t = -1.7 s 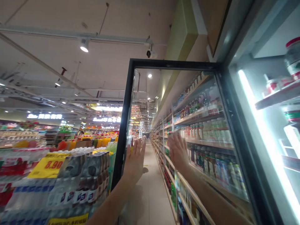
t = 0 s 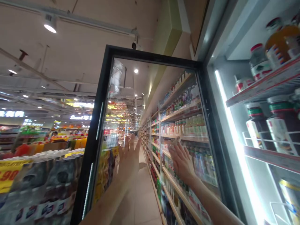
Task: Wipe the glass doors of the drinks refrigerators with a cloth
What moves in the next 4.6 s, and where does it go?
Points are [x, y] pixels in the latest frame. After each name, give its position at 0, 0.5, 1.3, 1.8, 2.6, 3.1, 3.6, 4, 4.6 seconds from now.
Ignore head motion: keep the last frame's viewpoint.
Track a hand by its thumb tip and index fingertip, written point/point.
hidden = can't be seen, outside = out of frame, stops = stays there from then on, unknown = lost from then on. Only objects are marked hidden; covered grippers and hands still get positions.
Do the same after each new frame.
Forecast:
small white cloth: [176, 142] [199, 148] [204, 159] [192, 159] [216, 173] [173, 165] [192, 138] [167, 141] [169, 139]
left hand: [144, 161]/[141, 138] [151, 173]/[152, 149] [150, 171]/[151, 148] [150, 171]/[150, 148] stops
right hand: [179, 155]/[173, 145] [189, 156]/[191, 145] [193, 170]/[194, 158] [188, 172]/[186, 160] [205, 185]/[210, 174] [180, 176]/[172, 167] [184, 150]/[183, 139] [174, 151]/[169, 141] [166, 155]/[165, 143]

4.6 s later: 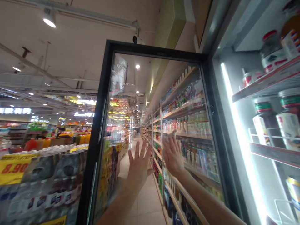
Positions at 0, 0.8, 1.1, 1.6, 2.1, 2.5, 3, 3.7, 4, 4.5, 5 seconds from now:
small white cloth: [171, 136] [124, 119] [166, 139] [163, 141] [135, 135] [131, 140] [147, 173] [168, 149] [149, 131] [143, 141] [132, 127]
left hand: [152, 167]/[152, 147] [137, 129]/[135, 120] [164, 148]/[169, 141] [164, 155]/[168, 147] [141, 151]/[144, 142] [132, 156]/[136, 147] [141, 184]/[148, 179] [163, 162]/[168, 157] [151, 146]/[158, 141] [137, 152]/[146, 150] [135, 139]/[141, 133]
right hand: [167, 152]/[166, 139] [177, 148]/[177, 137] [177, 148]/[177, 137] [180, 149]/[179, 137] [178, 149]/[178, 138] stops

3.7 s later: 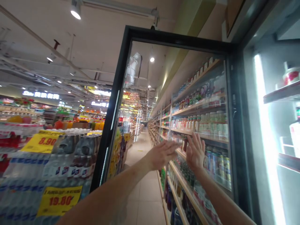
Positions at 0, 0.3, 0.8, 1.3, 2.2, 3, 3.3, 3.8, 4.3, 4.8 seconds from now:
small white cloth: [177, 144] [159, 124] [153, 133] [143, 118] [148, 111] [139, 108] [134, 110] [146, 129] [188, 115] [199, 120]
left hand: [171, 156]/[176, 152] [160, 138]/[167, 135] [146, 143]/[154, 142] [145, 130]/[151, 124] [149, 120]/[155, 115] [144, 119]/[146, 112] [142, 122]/[144, 113] [138, 141]/[136, 126] [141, 142]/[136, 127] [142, 140]/[138, 127]
right hand: [189, 147]/[188, 135] [189, 146]/[188, 135] [188, 147]/[187, 136] [188, 147]/[188, 136] [184, 148]/[181, 137] [184, 147]/[180, 137] [184, 147]/[181, 138] [141, 137]/[143, 125] [183, 122]/[184, 113] [193, 128]/[195, 119]

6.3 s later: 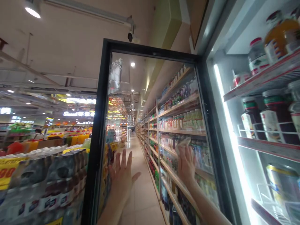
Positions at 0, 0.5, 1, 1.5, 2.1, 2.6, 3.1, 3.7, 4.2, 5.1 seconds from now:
small white cloth: [183, 147] [187, 163] [172, 167] [176, 165] [191, 167] [183, 168] [161, 178] [181, 157] [163, 166] [175, 155]
left hand: [133, 170]/[131, 154] [136, 170]/[130, 155] [138, 201]/[139, 180] stops
right hand: [176, 159]/[175, 148] [181, 172]/[182, 159] [174, 181]/[169, 169] [177, 180]/[172, 168] [182, 182]/[182, 168] [184, 181]/[181, 167] [170, 191]/[161, 182] [175, 176]/[172, 163] [170, 178]/[162, 169] [182, 163]/[174, 157]

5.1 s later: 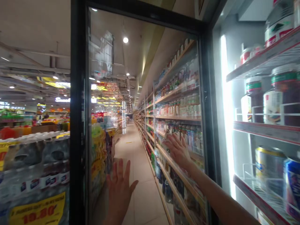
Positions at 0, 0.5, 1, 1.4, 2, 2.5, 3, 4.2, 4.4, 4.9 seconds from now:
small white cloth: [167, 139] [168, 130] [172, 115] [161, 114] [188, 93] [158, 90] [141, 123] [160, 142] [158, 178] [157, 156]
left hand: [131, 177]/[129, 162] [128, 176]/[128, 161] [126, 147]/[116, 129] [125, 146]/[116, 130] [125, 127]/[117, 109] [117, 134]/[115, 115] [105, 167]/[104, 144] [103, 186]/[102, 165] [104, 186]/[102, 165] [133, 173]/[132, 152]
right hand: [174, 146]/[167, 140] [168, 141]/[163, 133] [175, 127]/[169, 119] [166, 125]/[158, 120] [181, 100]/[182, 92] [155, 105]/[151, 96] [139, 140]/[132, 132] [159, 165]/[153, 157] [160, 181]/[149, 179] [162, 167]/[154, 160]

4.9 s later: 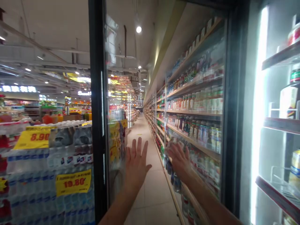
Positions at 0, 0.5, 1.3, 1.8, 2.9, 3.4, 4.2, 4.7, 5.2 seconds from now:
small white cloth: [171, 147] [207, 139] [205, 137] [165, 132] [130, 120] [149, 139] [161, 130] [151, 155] [138, 124]
left hand: [148, 160]/[148, 141] [147, 160]/[147, 142] [146, 159]/[147, 141] [148, 158]/[147, 141] [139, 138]/[140, 126] [144, 145]/[151, 136] [155, 136]/[162, 128] [142, 160]/[151, 156] [141, 143]/[145, 133]
right hand: [176, 158]/[168, 150] [193, 150]/[194, 139] [193, 150]/[193, 139] [165, 147]/[164, 134] [177, 138]/[177, 127] stops

